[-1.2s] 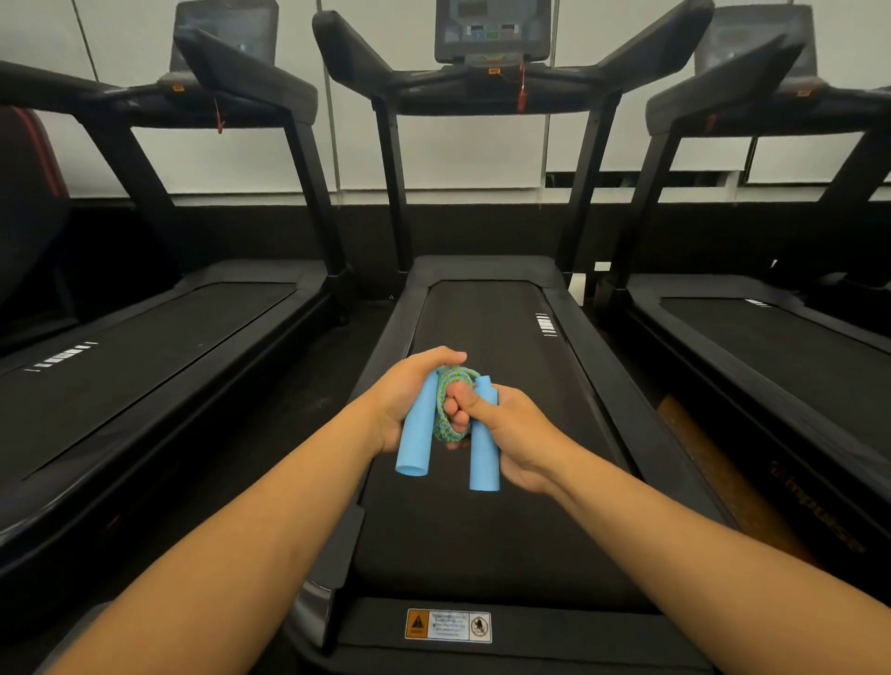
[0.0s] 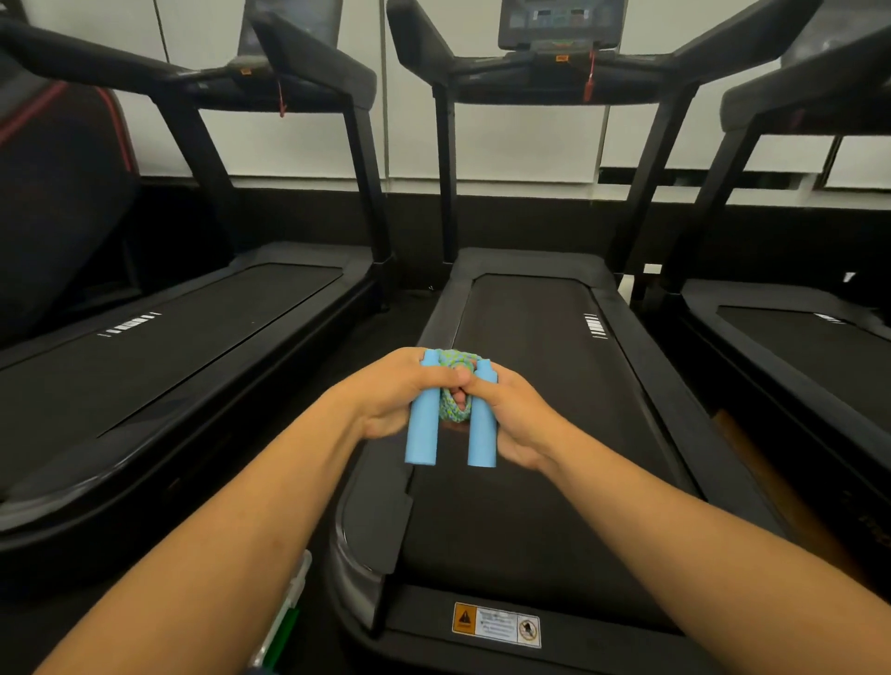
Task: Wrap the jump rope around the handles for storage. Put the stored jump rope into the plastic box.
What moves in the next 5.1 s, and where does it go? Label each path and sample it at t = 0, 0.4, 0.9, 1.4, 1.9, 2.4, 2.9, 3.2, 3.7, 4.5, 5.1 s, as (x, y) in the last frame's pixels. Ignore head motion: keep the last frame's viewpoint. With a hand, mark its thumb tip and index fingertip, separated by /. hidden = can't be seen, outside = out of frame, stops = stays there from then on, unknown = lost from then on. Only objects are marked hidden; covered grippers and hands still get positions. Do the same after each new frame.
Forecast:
green jump rope with blue handles: (452, 404) (388, 402) (307, 448) (250, 550) (237, 615) (228, 645) (237, 645) stops
clear rectangular plastic lid: hidden hidden hidden (147, 583) (147, 583) (147, 583) (147, 583) (143, 607) (155, 562) (230, 570) (224, 596)
left hand: (471, 380)/(479, 377) (401, 388)/(396, 372) (317, 417)/(320, 424) (258, 519)/(259, 526) (243, 586)/(241, 597) (235, 619)/(235, 623) (152, 626)/(161, 622) outside (88, 640)/(76, 652) (147, 660)/(162, 660) outside
right hand: (448, 373)/(438, 367) (396, 369)/(390, 365) (321, 416)/(317, 417) (281, 514)/(264, 529) (270, 573)/(253, 589) (258, 585)/(250, 607) (272, 576)/(265, 588) (268, 579)/(261, 586) (259, 580)/(250, 584) (266, 626)/(270, 613) (253, 655)/(266, 638)

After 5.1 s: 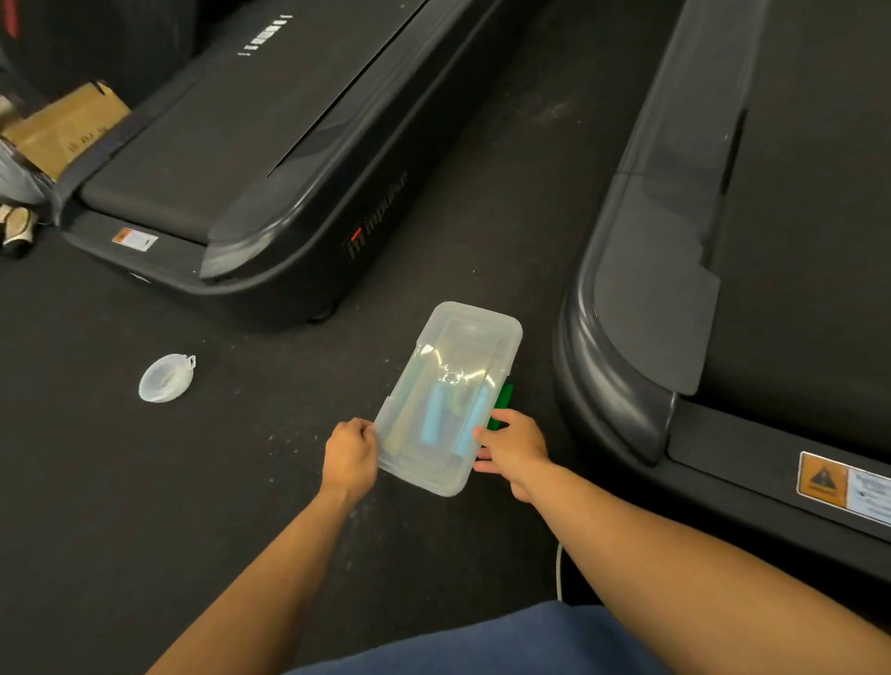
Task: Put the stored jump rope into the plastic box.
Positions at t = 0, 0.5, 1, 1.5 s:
left hand: (364, 426)/(373, 432) (392, 415)/(400, 409) (406, 390)/(395, 373) (404, 384)/(399, 366)
right hand: (475, 430)/(484, 412) (474, 429)/(502, 424) (477, 424)/(481, 407) (470, 420)/(475, 404)

